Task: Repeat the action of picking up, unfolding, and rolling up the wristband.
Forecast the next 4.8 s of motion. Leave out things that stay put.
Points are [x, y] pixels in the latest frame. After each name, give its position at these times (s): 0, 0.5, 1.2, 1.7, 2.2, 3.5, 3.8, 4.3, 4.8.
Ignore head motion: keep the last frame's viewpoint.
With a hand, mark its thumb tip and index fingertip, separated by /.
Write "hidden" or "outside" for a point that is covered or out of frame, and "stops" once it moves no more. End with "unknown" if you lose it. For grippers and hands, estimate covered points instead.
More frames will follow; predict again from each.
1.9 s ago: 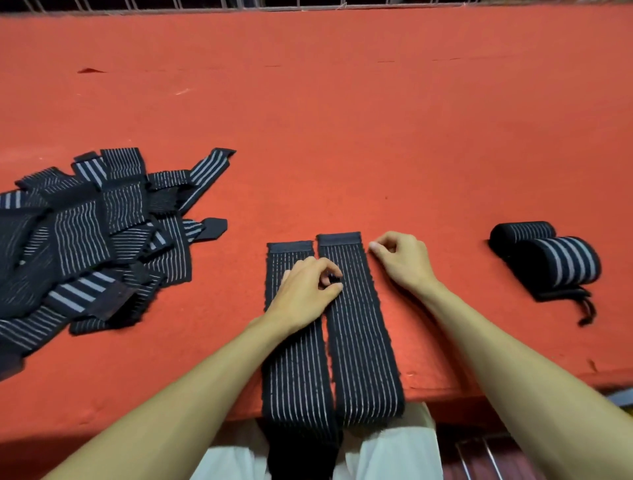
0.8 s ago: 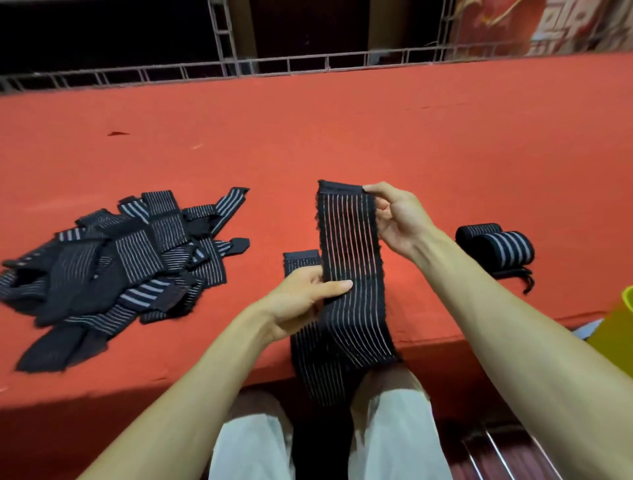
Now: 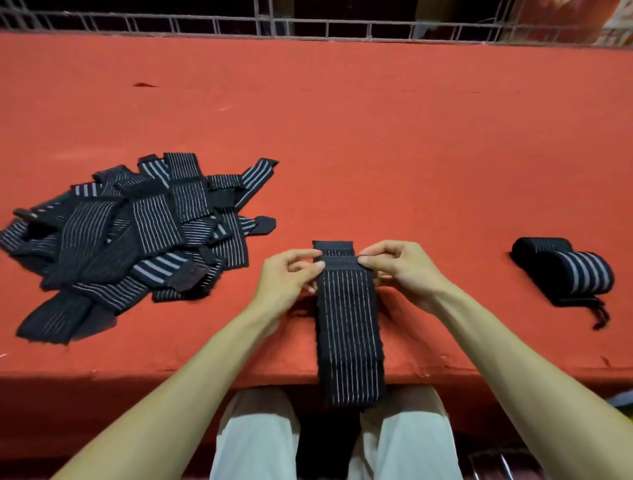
black wristband with thin white stripes: [350, 332] [343, 317] [344, 317] [354, 312] [367, 336] [334, 317] stops
black wristband with thin white stripes: [333, 247] [330, 242] [334, 243] [351, 352] [359, 330] [334, 319] stops
left hand: [320, 266]/[321, 256] [315, 243]/[316, 240] [324, 244]/[322, 237] [342, 214]/[344, 216] [360, 198]/[362, 195] [311, 245]/[320, 236] [315, 249]/[328, 239] [317, 238]/[325, 241] [318, 247]/[317, 236]
right hand: [358, 264]/[361, 261] [344, 241]/[344, 239] [345, 244]/[344, 241] [369, 214]/[366, 212] [384, 178]/[380, 193] [337, 239]/[334, 236] [336, 239]/[331, 240] [330, 258]/[336, 248] [334, 237]/[325, 245]

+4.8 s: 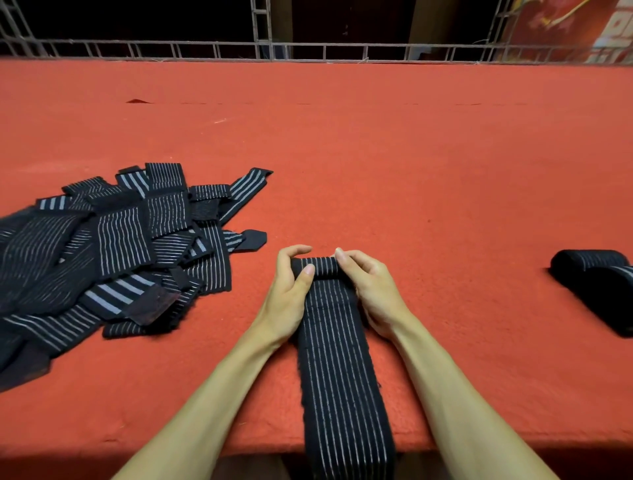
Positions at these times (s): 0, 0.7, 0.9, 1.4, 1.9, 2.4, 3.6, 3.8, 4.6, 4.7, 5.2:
black wristband with thin white stripes: [337, 351] [340, 343] [339, 345] [342, 351] [343, 338] [335, 328] [332, 300] [332, 298] [330, 284] [331, 278] [333, 263]
black wristband with thin white stripes: [337, 351] [340, 343] [339, 345] [342, 351] [340, 333] [332, 323] [330, 295] [331, 293] [330, 277] [331, 273] [333, 263]
left hand: [315, 265]/[314, 250] [314, 247]/[317, 249] [318, 257]/[316, 258] [320, 275]/[327, 254] [322, 259]/[320, 250] [317, 272]/[315, 251] [326, 283]/[329, 259] [325, 265]/[310, 238] [317, 283]/[321, 259] [324, 282]/[322, 247] [315, 272]/[306, 242]
right hand: [335, 251]/[325, 261] [330, 279]/[339, 266] [327, 278]/[336, 253] [333, 258]/[326, 261] [334, 277]/[336, 251] [331, 252]/[321, 258] [332, 264]/[332, 257] [333, 281]/[341, 261] [335, 252]/[331, 252] [335, 258]/[336, 250] [343, 263]/[345, 240]

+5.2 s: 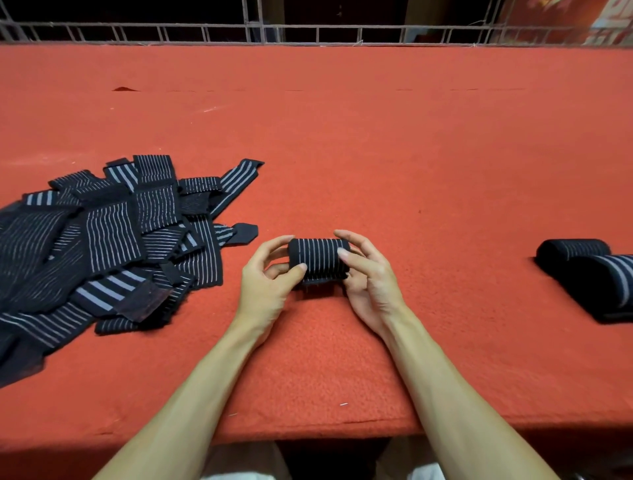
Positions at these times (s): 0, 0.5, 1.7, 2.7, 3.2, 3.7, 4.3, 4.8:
black wristband with thin white stripes: [318, 260] [343, 265] [509, 240] [534, 237] stops
black wristband with thin white stripes: [318, 260] [343, 265] [509, 240] [534, 237] stops
black wristband with thin white stripes: [204, 257] [204, 257] [204, 257] [204, 257] [204, 254] [232, 224] [307, 277] [266, 275]
left hand: [304, 266]/[295, 237] [340, 270]/[331, 238] [530, 234]/[512, 225] [151, 272]/[157, 269] [145, 267]/[152, 269] [202, 219]/[229, 238] [325, 283]/[317, 299] [197, 228]/[208, 220]
right hand: [332, 257]/[333, 234] [369, 256]/[369, 245] [590, 220]/[575, 209] [224, 272]/[225, 262] [197, 252]/[223, 244] [250, 224]/[246, 231] [355, 264]/[356, 282] [274, 240]/[273, 244]

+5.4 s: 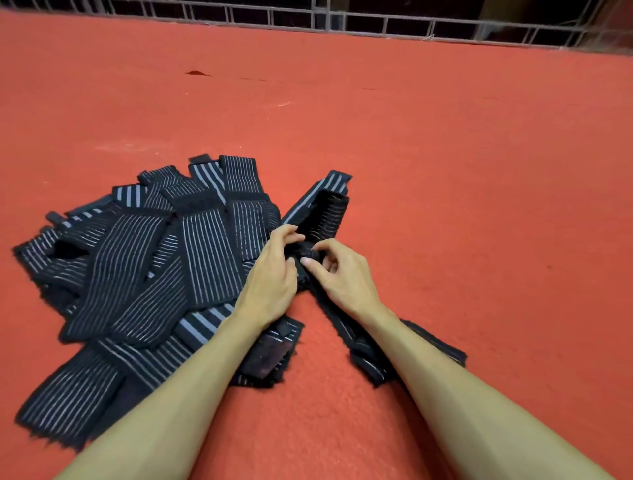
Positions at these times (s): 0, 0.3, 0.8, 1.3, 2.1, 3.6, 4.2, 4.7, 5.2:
black wristband with thin white stripes: [358, 336] [355, 327] [372, 332] [403, 334] outside [551, 450] stops
black wristband with thin white stripes: [324, 216] [324, 216] [324, 216] [324, 216] [324, 216] [324, 216] [327, 224] [337, 254] [391, 298]
left hand: [287, 260]/[296, 227] [289, 259]/[299, 232] [294, 260]/[305, 250] [362, 292]/[369, 247] outside [339, 286]/[345, 282] [284, 273]/[287, 270] [298, 261]/[294, 260] [394, 238]/[391, 229]
right hand: [305, 258]/[311, 254] [312, 251]/[314, 258] [347, 264]/[356, 266] [435, 257]/[440, 239] outside [414, 271]/[413, 266] [319, 249]/[315, 244] [381, 233]/[368, 233] [455, 295]/[460, 292]

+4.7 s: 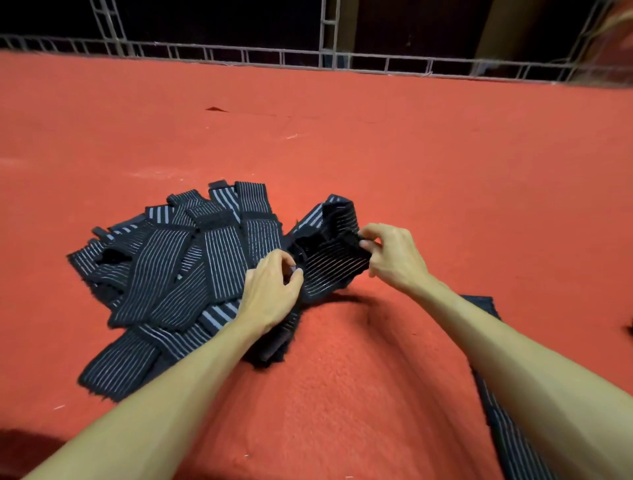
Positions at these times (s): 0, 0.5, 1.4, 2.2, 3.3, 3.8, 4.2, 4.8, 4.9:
black wristband with thin white stripes: [500, 411] [500, 411] [500, 411] [500, 411] [500, 411] [500, 411] [500, 411] [504, 423] [498, 421]
black wristband with thin white stripes: [331, 259] [371, 291] [401, 348] [378, 317] [578, 386] [457, 398] [423, 411] [411, 422] [411, 422]
left hand: [299, 264]/[295, 264] [372, 244]/[372, 238] [432, 306]/[422, 286] [344, 274]/[352, 265] [614, 397]/[600, 371] [464, 364]/[464, 378] [422, 355]/[411, 365] [447, 365]/[463, 363] [486, 369]/[499, 376]
right hand: [367, 242]/[356, 243] [417, 286]/[418, 283] [447, 366]/[454, 357] [443, 266]/[442, 255] outside/[597, 160] [476, 267]/[475, 276] [438, 296]/[442, 292] [485, 286]/[484, 292] [499, 301]/[497, 306]

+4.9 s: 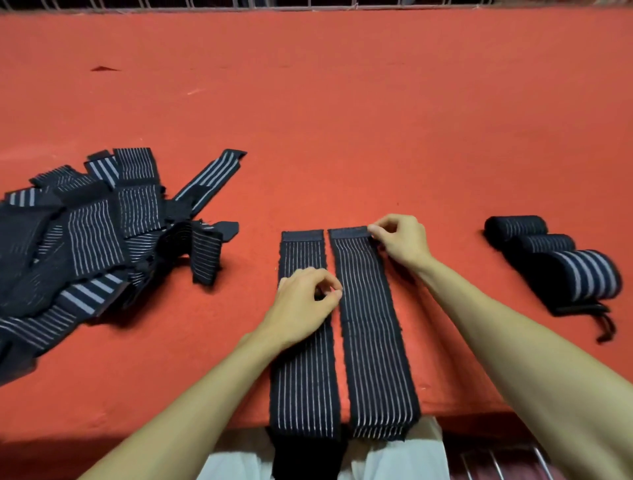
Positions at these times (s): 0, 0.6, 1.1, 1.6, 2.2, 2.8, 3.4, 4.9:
black wristband with thin white stripes: [372, 332] [370, 331] [378, 331] [318, 372] [312, 332] [311, 326] [302, 352] [300, 353]
left hand: [340, 290]/[343, 292] [363, 299]/[340, 282] [382, 293]/[366, 292] [313, 304]/[313, 299] [286, 229]/[287, 227] [286, 231]/[285, 231] [289, 232]/[288, 230] [294, 260]/[301, 257]
right hand: [369, 228]/[369, 233] [377, 229]/[380, 232] [367, 192]/[370, 208] [328, 248]/[335, 250] [311, 230]/[316, 229] [310, 230]/[312, 231] [312, 227]/[317, 221] [308, 264]/[304, 259]

